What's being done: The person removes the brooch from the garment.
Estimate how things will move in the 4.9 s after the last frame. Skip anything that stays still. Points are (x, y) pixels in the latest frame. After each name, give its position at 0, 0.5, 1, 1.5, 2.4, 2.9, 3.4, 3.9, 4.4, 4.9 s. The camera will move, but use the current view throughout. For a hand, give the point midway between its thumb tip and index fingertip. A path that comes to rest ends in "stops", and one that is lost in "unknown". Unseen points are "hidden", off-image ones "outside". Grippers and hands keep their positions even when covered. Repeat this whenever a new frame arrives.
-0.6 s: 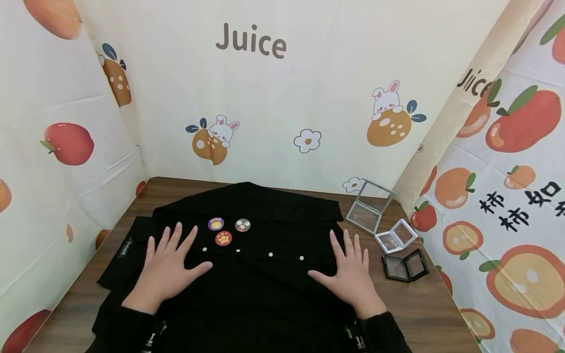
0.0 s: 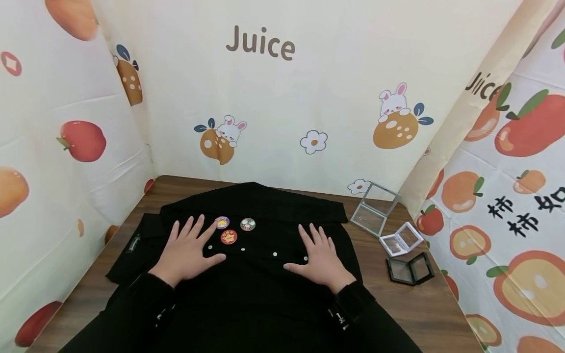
red round badge with yellow star: (229, 236) (229, 236) (229, 236) (229, 236) (227, 236) (228, 233) (230, 228) stops
right hand: (292, 246) (267, 241) (244, 243) (238, 248) (231, 242) (232, 237) (232, 232) (231, 228) (231, 229) (228, 238)

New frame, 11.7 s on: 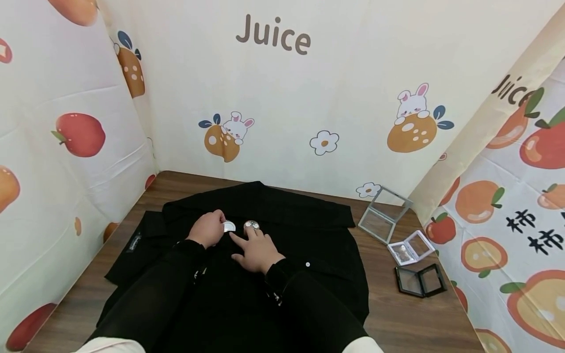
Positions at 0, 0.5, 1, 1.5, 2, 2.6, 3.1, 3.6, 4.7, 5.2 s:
red round badge with yellow star: (229, 227) (224, 227) (224, 220) (242, 224) (267, 241) (279, 259) stops
left hand: (221, 226) (216, 226) (215, 218) (233, 223) (257, 243) (269, 261) stops
right hand: (228, 246) (228, 246) (229, 249) (249, 248) (274, 249) (284, 257) (281, 257) (277, 259) stops

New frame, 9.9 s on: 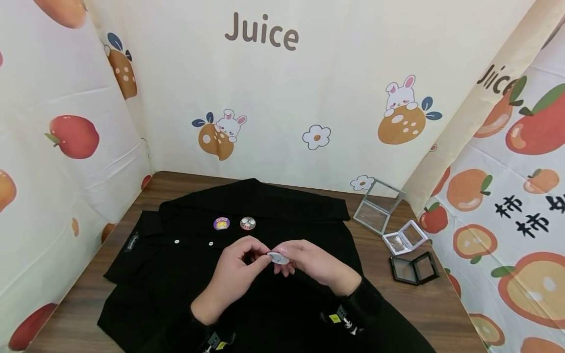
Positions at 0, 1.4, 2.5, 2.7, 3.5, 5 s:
red round badge with yellow star: (278, 258) (297, 240) (366, 208) (369, 209) (366, 213) hidden
left hand: (270, 257) (256, 276) (249, 300) unknown
right hand: (274, 257) (292, 241) (368, 214) (373, 214) (373, 216) (365, 209)

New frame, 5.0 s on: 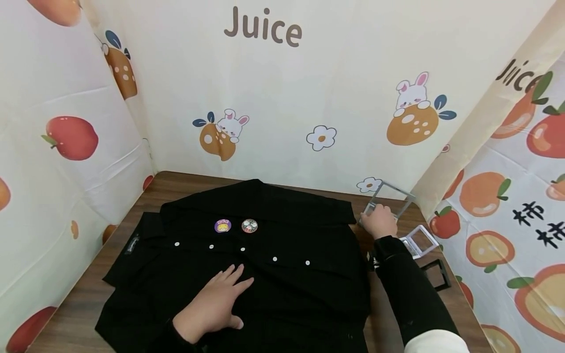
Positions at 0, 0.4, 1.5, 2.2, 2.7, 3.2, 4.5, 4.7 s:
gray-green patterned round badge: (249, 226) (249, 226) (249, 226) (249, 226) (248, 225) (248, 225) (250, 215) (250, 214)
left hand: (248, 307) (235, 292) (234, 216) (230, 225) (230, 227) (230, 227) (239, 233) (240, 231)
right hand: (372, 212) (340, 211) (269, 222) (259, 226) (251, 226) (249, 230) (251, 220) (252, 219)

